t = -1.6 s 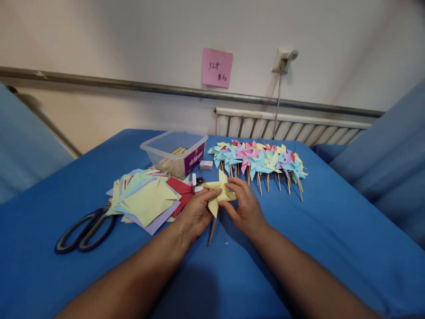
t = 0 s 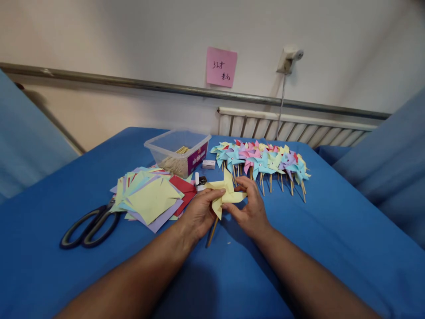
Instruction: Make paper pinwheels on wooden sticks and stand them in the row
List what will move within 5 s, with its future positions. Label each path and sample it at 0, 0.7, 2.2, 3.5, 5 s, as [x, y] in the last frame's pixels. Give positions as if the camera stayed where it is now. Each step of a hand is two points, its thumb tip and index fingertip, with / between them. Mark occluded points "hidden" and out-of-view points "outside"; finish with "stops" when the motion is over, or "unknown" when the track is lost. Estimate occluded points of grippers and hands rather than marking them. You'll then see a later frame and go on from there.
yellow paper pinwheel on a stick: [224, 193] [225, 191] [222, 179] [220, 181] [222, 188]
right hand: [225, 204]/[236, 181] [234, 192]/[241, 179] [218, 205]/[221, 210] [215, 209]/[219, 215] [246, 187]/[240, 181]

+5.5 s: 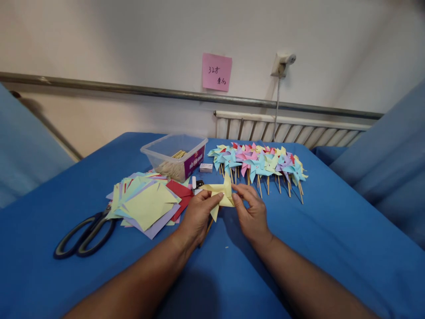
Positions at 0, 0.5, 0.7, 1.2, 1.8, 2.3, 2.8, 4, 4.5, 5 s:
yellow paper pinwheel on a stick: [220, 194] [221, 194] [220, 193] [220, 195] [219, 194] [215, 189] [215, 183] stops
left hand: [224, 193]/[223, 191] [225, 193]/[223, 190] [223, 192]/[221, 191] [224, 195]/[222, 194] [221, 193]/[220, 192] [216, 188]/[214, 187] [216, 185]/[213, 185] [224, 192]/[218, 182] stops
right hand: [235, 197]/[231, 185] [233, 200]/[227, 188] [230, 201]/[230, 187] [223, 205]/[228, 186] [223, 205]/[234, 183] [218, 208]/[227, 198] [208, 218]/[215, 220] [208, 219]/[215, 221] stops

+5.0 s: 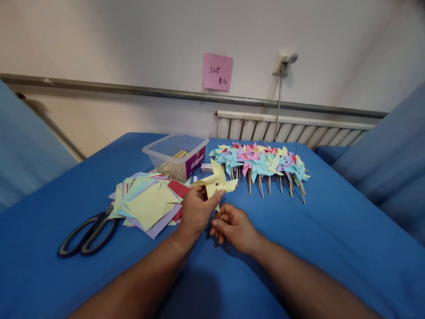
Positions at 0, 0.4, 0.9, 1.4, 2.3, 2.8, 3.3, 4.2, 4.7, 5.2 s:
yellow paper pinwheel on a stick: [217, 183] [218, 183] [216, 182] [210, 180] [232, 165] [237, 162] stops
left hand: [225, 191]/[220, 184] [223, 191]/[217, 183] [210, 183]/[214, 188] [211, 181]/[211, 185] [211, 181]/[210, 179] [221, 191]/[219, 188] [227, 199]/[226, 196] [179, 201]/[174, 190] [174, 204]/[174, 192] [169, 185]/[168, 192]
right hand: [209, 221]/[216, 222] [210, 220]/[217, 221] [212, 216]/[217, 219] [210, 216]/[216, 217] [228, 194]/[230, 202] [237, 187]/[237, 195] [238, 189]/[239, 191] [217, 219]/[217, 217] [217, 223]/[215, 220] [217, 223]/[216, 220]

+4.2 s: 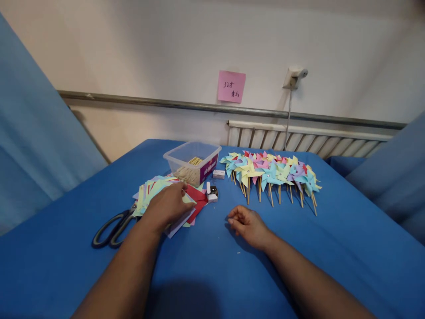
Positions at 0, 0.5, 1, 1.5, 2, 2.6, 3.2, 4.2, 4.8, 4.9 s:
yellow paper square with slits: [174, 200] [174, 200] [175, 202] [186, 191] [249, 205] [247, 195] [245, 199] [245, 200] [242, 214] [241, 215]
left hand: [195, 203]/[191, 192] [189, 206]/[189, 194] [187, 187]/[185, 194] [183, 177]/[188, 167] [250, 238]/[262, 224] [229, 196]/[229, 192] [236, 204]/[230, 217] [232, 206]/[234, 215] [225, 196]/[236, 220] [227, 198]/[237, 218]
right hand: [229, 222]/[229, 220] [229, 225]/[227, 223] [229, 226]/[227, 224] [227, 221]/[226, 222] [251, 194]/[233, 199] [253, 194]/[249, 190] [249, 196]/[246, 196] [253, 197]/[249, 196] [243, 206]/[244, 209] [242, 208]/[245, 210]

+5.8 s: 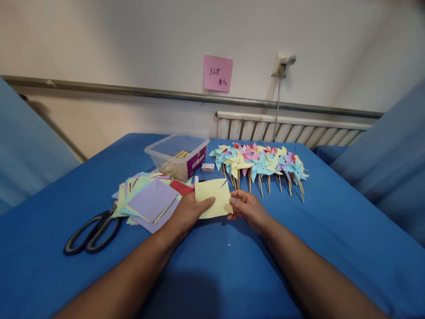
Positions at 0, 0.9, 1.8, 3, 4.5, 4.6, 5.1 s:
right hand: [229, 200]/[227, 201] [224, 205]/[228, 206] [227, 204]/[228, 199] [227, 203]/[228, 198] [222, 211]/[221, 212] [224, 210]/[223, 212] [220, 216]/[216, 214]

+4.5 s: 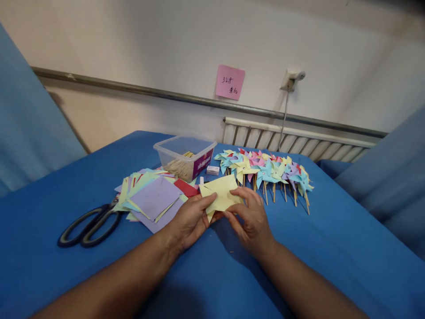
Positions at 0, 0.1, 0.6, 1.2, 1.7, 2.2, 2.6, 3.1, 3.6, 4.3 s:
yellow paper square with slits: [220, 196] [220, 198] [219, 198] [221, 197] [223, 199] [222, 200] [223, 201] [227, 220] [228, 206] [225, 206]
left hand: [220, 195]/[224, 188] [221, 196]/[226, 189] [219, 195]/[224, 189] [224, 198]/[228, 190] [230, 206]/[231, 193] [231, 207]/[232, 195] [230, 205]/[230, 196] [230, 222]/[229, 209] [229, 207]/[226, 202] [226, 207]/[225, 206]
right hand: [229, 213]/[227, 213] [231, 211]/[230, 213] [226, 218]/[222, 215] [230, 211]/[231, 214] [231, 212]/[232, 217] [230, 211]/[231, 217] [232, 208]/[236, 207] [235, 209]/[233, 200] [232, 206]/[235, 199] [232, 209]/[239, 192]

